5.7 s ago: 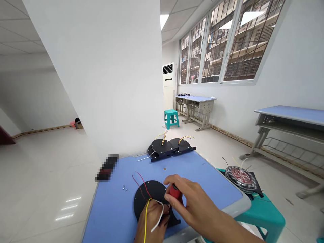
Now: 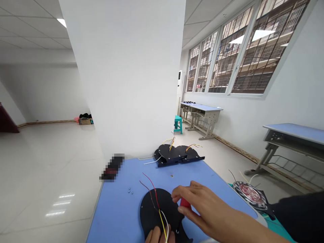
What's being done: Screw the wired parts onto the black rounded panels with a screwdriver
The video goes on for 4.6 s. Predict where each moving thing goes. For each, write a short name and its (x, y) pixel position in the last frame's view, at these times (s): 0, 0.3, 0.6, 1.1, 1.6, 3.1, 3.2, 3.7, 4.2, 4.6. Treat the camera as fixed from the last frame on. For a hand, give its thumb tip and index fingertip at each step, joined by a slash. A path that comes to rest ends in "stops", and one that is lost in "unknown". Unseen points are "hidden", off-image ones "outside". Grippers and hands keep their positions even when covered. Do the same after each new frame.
red-handled screwdriver: (184, 204) (210, 189) (218, 200) (201, 191) (171, 187) (153, 173) (153, 173) (148, 174) (148, 172) (153, 176)
black rounded panel with wires: hidden (163, 215) (163, 215) (163, 215) (163, 215) (163, 215) (163, 215) (163, 210) (162, 210) (162, 208)
small silver screw: (129, 192) (129, 192) (132, 193) (139, 196) (149, 198) (155, 190) (155, 190) hidden hidden hidden
right hand: (182, 206)/(175, 204) (206, 186)/(200, 184) (213, 200)/(206, 191) (198, 188)/(192, 185) (168, 186)/(164, 186) (149, 171)/(145, 167) (149, 171)/(145, 167) (144, 174)/(144, 169) (145, 172)/(145, 167) (145, 174)/(147, 169)

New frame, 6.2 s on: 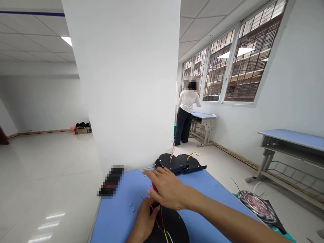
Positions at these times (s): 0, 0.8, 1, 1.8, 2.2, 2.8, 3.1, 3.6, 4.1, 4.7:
red-handled screwdriver: (155, 188) (155, 186) (156, 186) (163, 176) (156, 185) (156, 186) (152, 195) (141, 205) stops
black rounded panel with wires: (168, 229) (167, 229) (168, 229) (165, 234) (165, 234) (165, 234) (165, 234) (166, 239) stops
small silver screw: (131, 206) (131, 206) (131, 206) (130, 205) (139, 208) (141, 208) (142, 217) hidden hidden hidden
left hand: (159, 206)/(161, 204) (158, 206)/(160, 206) (158, 206)/(160, 206) (126, 205)/(132, 204) (138, 204)/(141, 206) (142, 206)/(142, 207) (143, 213)/(145, 215) (142, 227)/(146, 228) (148, 240)/(149, 218) (147, 239)/(148, 220)
right hand: (149, 188)/(145, 177) (152, 186)/(153, 181) (152, 186)/(150, 180) (158, 174)/(157, 172) (151, 184)/(149, 180) (151, 185)/(149, 181) (146, 197)/(142, 192) (135, 208)/(130, 198) (133, 205)/(136, 196) (133, 213)/(135, 197)

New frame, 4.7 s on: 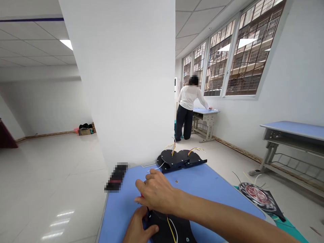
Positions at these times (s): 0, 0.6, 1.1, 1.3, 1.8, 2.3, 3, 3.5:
red-handled screwdriver: (144, 196) (144, 197) (146, 196) (145, 196) (165, 180) (190, 179) (205, 187) (189, 191)
small silver screw: (139, 202) (139, 202) (139, 202) (139, 202) (139, 202) (152, 202) (171, 199) hidden
left hand: (153, 228)/(153, 211) (153, 227)/(153, 211) (153, 228)/(153, 210) (153, 227)/(153, 210) (140, 204)/(142, 199) (150, 202)/(151, 202) (169, 199)/(171, 199) (176, 199)/(181, 202)
right hand: (139, 203)/(140, 190) (136, 202)/(141, 191) (141, 200)/(141, 190) (140, 200)/(140, 190) (160, 178)/(158, 174) (184, 175)/(182, 175) (198, 183)/(194, 180) (186, 188)/(186, 187)

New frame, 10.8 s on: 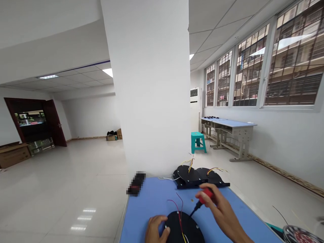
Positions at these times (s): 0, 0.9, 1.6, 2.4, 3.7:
red-handled screwdriver: (204, 198) (177, 184) (178, 191) (175, 191) (188, 188)
left hand: (166, 228)/(167, 219) (181, 223)/(182, 211) (179, 222)/(182, 212) (180, 223)/(182, 212) (174, 207)/(178, 212)
right hand: (201, 192)/(199, 188) (174, 183)/(172, 181) (175, 190)/(175, 188) (172, 184)/(170, 186) (186, 187)/(181, 186)

